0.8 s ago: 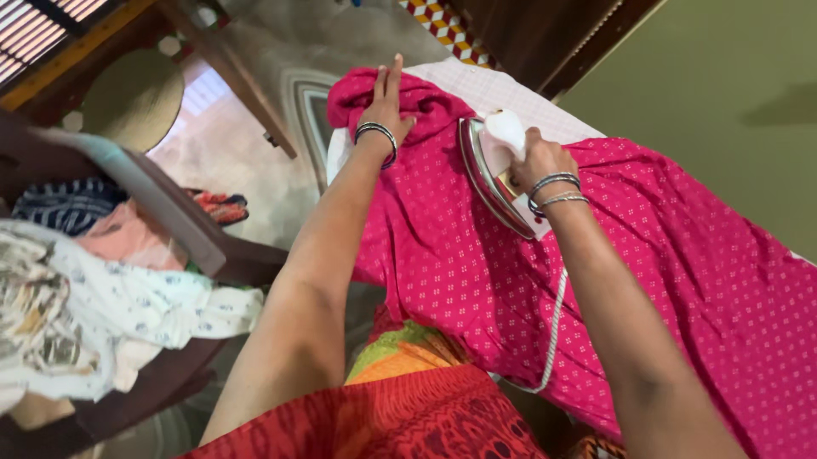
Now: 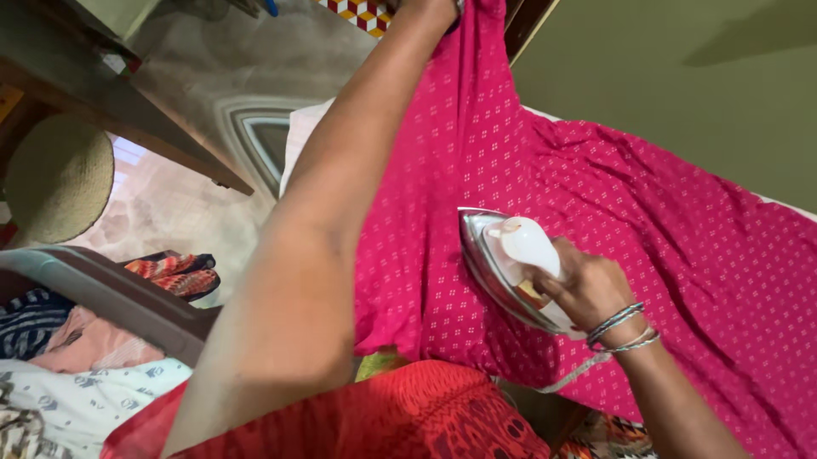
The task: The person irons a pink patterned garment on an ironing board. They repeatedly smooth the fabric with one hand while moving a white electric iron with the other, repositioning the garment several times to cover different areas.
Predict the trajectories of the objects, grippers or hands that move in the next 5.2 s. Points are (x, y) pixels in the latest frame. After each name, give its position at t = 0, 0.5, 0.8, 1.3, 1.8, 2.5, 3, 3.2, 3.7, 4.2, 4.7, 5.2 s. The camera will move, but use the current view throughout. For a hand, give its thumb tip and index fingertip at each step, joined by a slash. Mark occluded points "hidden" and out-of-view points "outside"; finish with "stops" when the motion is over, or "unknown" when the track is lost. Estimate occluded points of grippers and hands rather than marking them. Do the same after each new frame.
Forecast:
white electric iron: (521, 268) (496, 221) (485, 160) (485, 233) (436, 325) (449, 148) (552, 191) (586, 216) (632, 297) (677, 345) (666, 378) (650, 401)
pink patterned garment: (572, 258) (582, 249) (550, 286) (568, 402) (545, 366) (577, 333) (577, 333) (577, 333) (577, 333) (604, 318) (554, 288) (553, 262)
right hand: (533, 274)/(548, 253) (508, 211)/(523, 203) (489, 153)/(502, 132) (492, 234)/(499, 207) (445, 329)/(445, 304) (455, 132)/(474, 111) (568, 179)/(588, 167) (603, 206)/(625, 198) (649, 293)/(670, 288) (685, 346)/(700, 336) (679, 384)/(694, 374) (670, 414)/(682, 393)

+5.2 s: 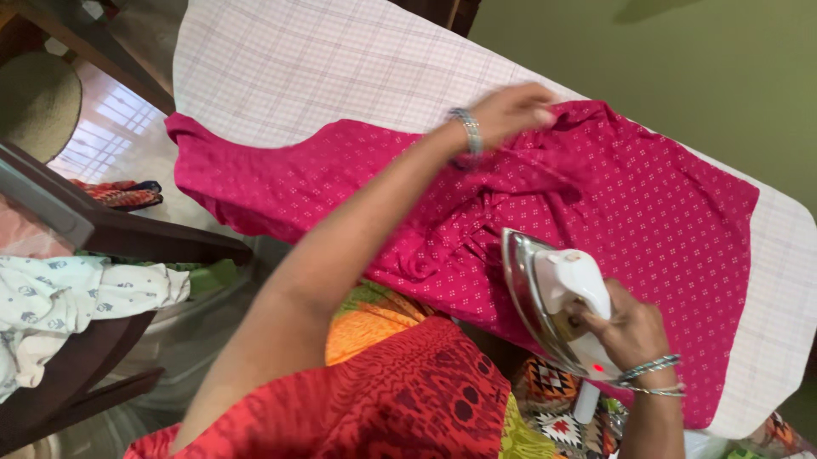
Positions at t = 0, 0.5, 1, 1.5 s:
white electric iron: (559, 301) (440, 234) (263, 209) (322, 186)
left hand: (537, 119)/(545, 105) (225, 291)/(225, 285) (240, 246)/(228, 228) (213, 182)/(191, 148)
right hand: (574, 310)/(588, 293) (452, 238)/(460, 218) (263, 198)/(275, 178) (324, 176)/(343, 156)

